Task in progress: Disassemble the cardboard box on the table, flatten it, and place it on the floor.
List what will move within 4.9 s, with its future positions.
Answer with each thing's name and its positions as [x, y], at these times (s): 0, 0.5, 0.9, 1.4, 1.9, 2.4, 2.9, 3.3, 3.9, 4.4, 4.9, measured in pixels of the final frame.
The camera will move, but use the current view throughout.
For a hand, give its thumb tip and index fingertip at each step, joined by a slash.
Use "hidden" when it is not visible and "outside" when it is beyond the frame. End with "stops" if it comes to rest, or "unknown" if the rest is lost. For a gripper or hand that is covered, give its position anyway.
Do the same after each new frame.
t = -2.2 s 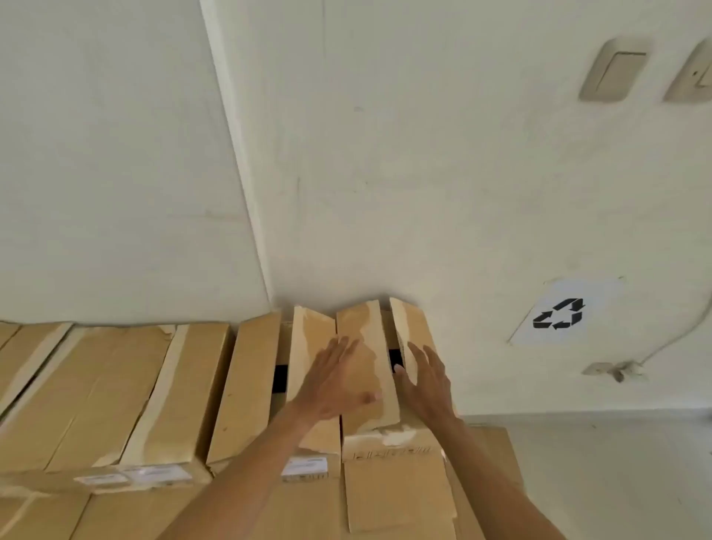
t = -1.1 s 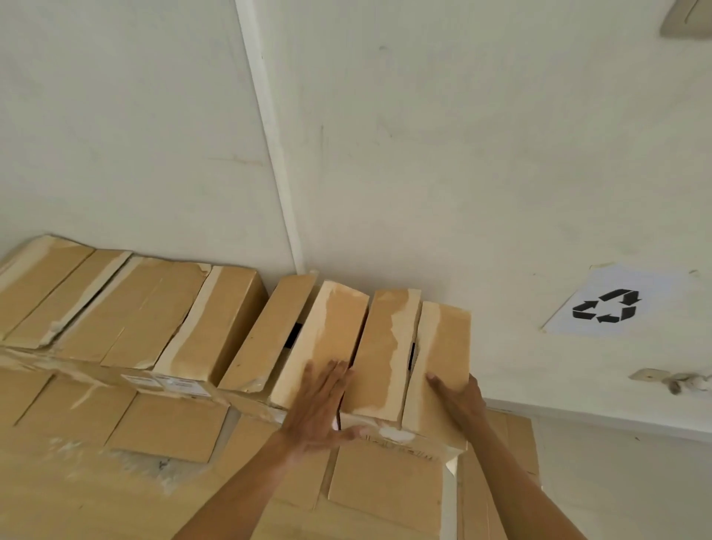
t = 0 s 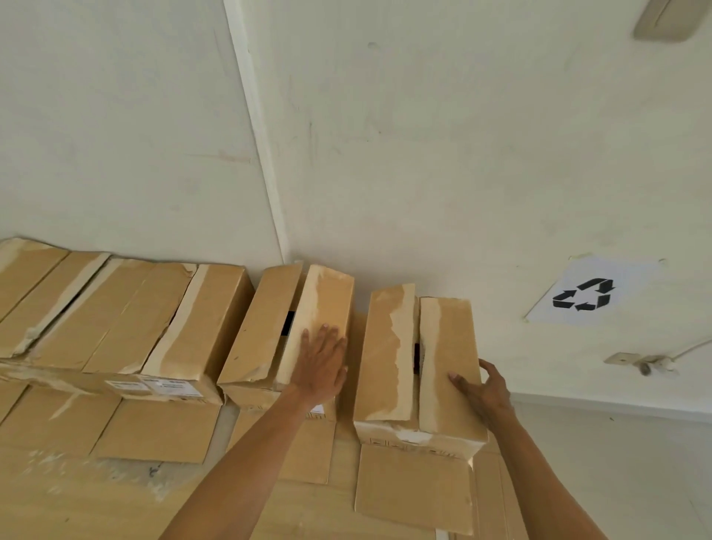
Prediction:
brown cardboard box with white labels: [418, 379] [423, 372] [446, 355] [438, 437] [335, 538] outside outside outside outside outside outside
left hand: [346, 367]/[341, 341] [406, 363]/[379, 352] [409, 347]/[387, 332] [399, 411]/[379, 359] [302, 499]/[304, 426] outside/[299, 430] outside/[308, 451] outside/[321, 483] outside/[307, 502] [272, 499]/[266, 485] outside/[269, 481]
right hand: [447, 371]/[476, 363] [455, 359]/[481, 354] [484, 326]/[508, 320] [503, 388]/[524, 436] [407, 514]/[422, 537] outside/[436, 539] [433, 516]/[456, 507] [466, 536]/outside [456, 520]/outside [423, 512]/[461, 526] outside/[476, 493]

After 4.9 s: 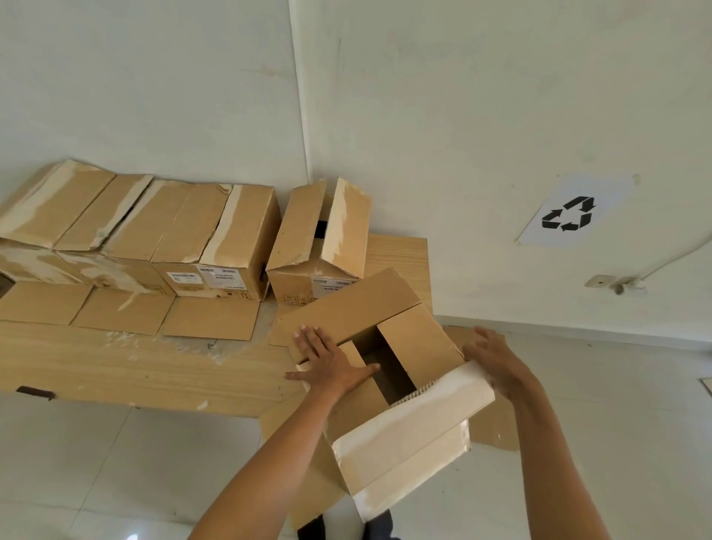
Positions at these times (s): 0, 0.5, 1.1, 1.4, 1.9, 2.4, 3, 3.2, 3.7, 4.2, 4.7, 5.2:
brown cardboard box with white labels: [389, 395] [384, 397] [386, 399] [371, 398] [361, 397] [359, 379] [309, 375] [302, 364] [278, 342] [246, 311] [245, 290] [271, 280]
left hand: [384, 363]/[314, 329] [372, 365]/[320, 326] [350, 352]/[313, 309] [279, 354]/[264, 319] [236, 368]/[228, 358] [267, 319]/[224, 287] [320, 352]/[304, 334] [283, 340]/[273, 319] [224, 317]/[206, 305] [306, 277]/[315, 186] [250, 235]/[224, 165] [273, 223]/[245, 156]
right hand: [460, 353]/[473, 330] [453, 436]/[443, 377] [402, 410]/[445, 360] [434, 370]/[441, 353] [500, 381]/[491, 381] [502, 348]/[487, 339] [426, 300]/[408, 295] [393, 326]/[416, 307] [375, 301]/[384, 299] [281, 238]/[300, 225] [341, 258]/[337, 249] [391, 301]/[371, 298]

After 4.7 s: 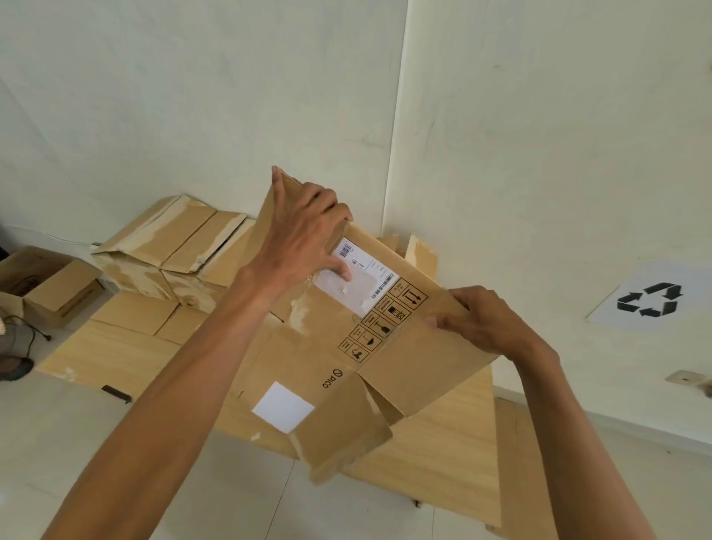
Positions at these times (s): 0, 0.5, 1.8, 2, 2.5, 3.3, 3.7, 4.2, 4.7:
brown cardboard box with white labels: [339, 334] [362, 328] [431, 324] [464, 354] [589, 436] [544, 486] [528, 473] [531, 473] [521, 373]
left hand: [353, 285]/[340, 223] [372, 277]/[358, 216] [349, 308]/[342, 301] [390, 324]/[389, 307] [532, 396]/[523, 378] [504, 464]/[492, 455] [492, 456]/[479, 445] [511, 475]/[489, 451] [522, 475]/[504, 445]
right hand: [430, 317]/[426, 308] [475, 367]/[445, 358] [535, 321]/[536, 301] [566, 346]/[567, 336] [666, 429]/[666, 403] [580, 472]/[592, 460] [545, 468]/[561, 453] [521, 479]/[532, 460] [534, 467]/[543, 452]

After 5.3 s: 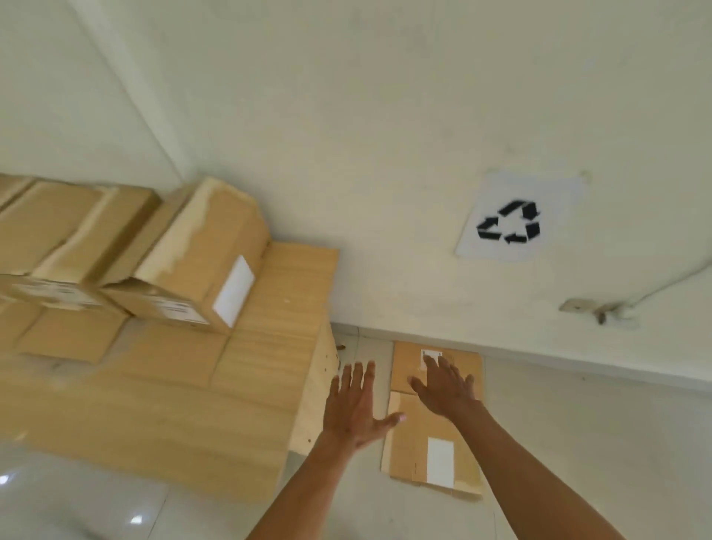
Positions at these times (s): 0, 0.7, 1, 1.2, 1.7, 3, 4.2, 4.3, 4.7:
brown cardboard box with white labels: [191, 258] [191, 258] [191, 258] [197, 257] [203, 288] [247, 304] [244, 313] [247, 309] [258, 308]
left hand: [405, 412]/[368, 357] [92, 356]/[67, 308] [101, 305]/[83, 266] [121, 295]/[103, 249] [118, 278]/[123, 238] [116, 272]/[121, 265] [116, 272]/[114, 255] [117, 269]/[117, 247] [157, 280]/[181, 262]
right hand: [411, 375]/[427, 357] [137, 335]/[188, 297] [136, 300]/[192, 259] [174, 292]/[200, 259] [197, 330]/[209, 298] [192, 302]/[222, 287] [207, 248]/[235, 215] [219, 251]/[245, 219] [228, 221]/[245, 205]

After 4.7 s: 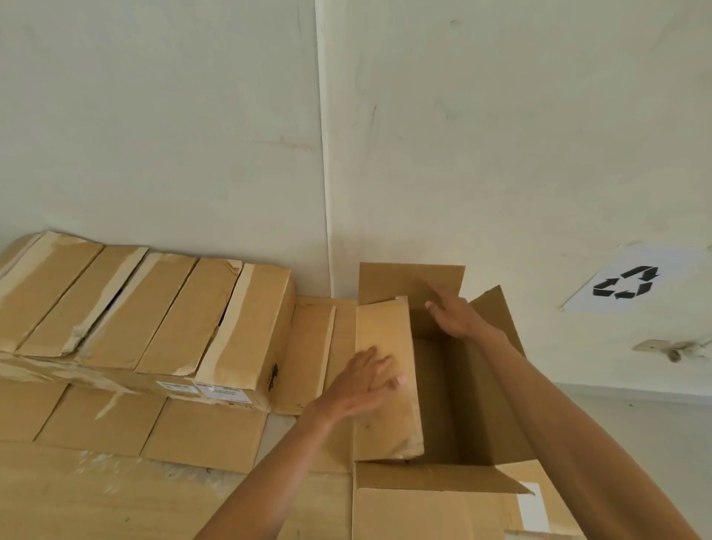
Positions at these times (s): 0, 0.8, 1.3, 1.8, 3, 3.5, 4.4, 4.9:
brown cardboard box with white labels: [434, 384] [427, 369] [422, 369] [409, 361] [382, 345] [380, 340] [429, 363] [401, 403]
left hand: [405, 378]/[391, 349] [362, 340]/[361, 350] [331, 356]/[338, 338] [314, 333]/[320, 320] [415, 372]/[409, 294] [358, 349]/[357, 279] [388, 373]/[409, 303] [360, 383]/[366, 333]
right hand: [426, 303]/[428, 283] [521, 347]/[515, 338] [523, 332]/[523, 318] [526, 321]/[516, 311] [470, 312]/[462, 307] [439, 376]/[424, 392] [536, 333]/[524, 320] [474, 354]/[463, 337]

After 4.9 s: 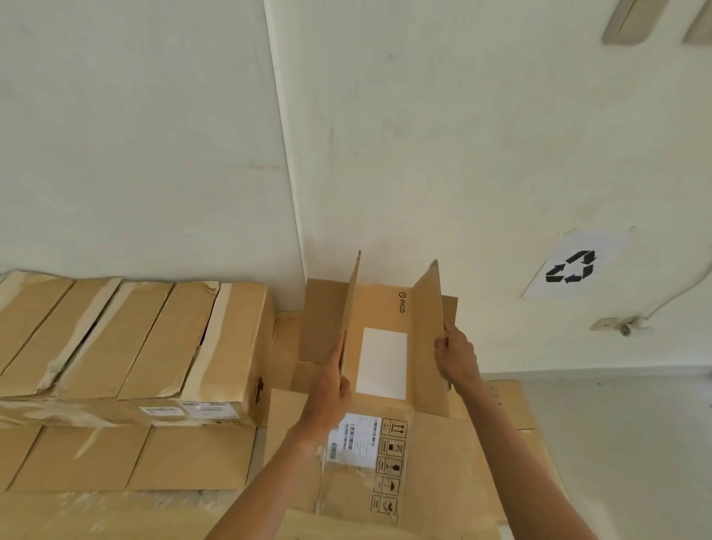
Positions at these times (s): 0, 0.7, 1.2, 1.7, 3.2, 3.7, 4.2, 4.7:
brown cardboard box with white labels: [384, 395] [370, 439] [377, 446] [393, 437] [536, 445] [502, 459] [504, 451] [505, 451]
left hand: [343, 378]/[344, 330] [317, 430]/[292, 405] [322, 422]/[302, 419] [347, 422]/[340, 401] [515, 440]/[500, 428] [468, 462]/[460, 448] [461, 464]/[449, 440] [474, 469]/[467, 449]
right hand: [443, 340]/[432, 326] [420, 431]/[468, 419] [430, 436]/[461, 426] [444, 415]/[449, 408] [557, 435]/[572, 422] [515, 458]/[529, 441] [500, 481]/[511, 460] [503, 486]/[512, 459]

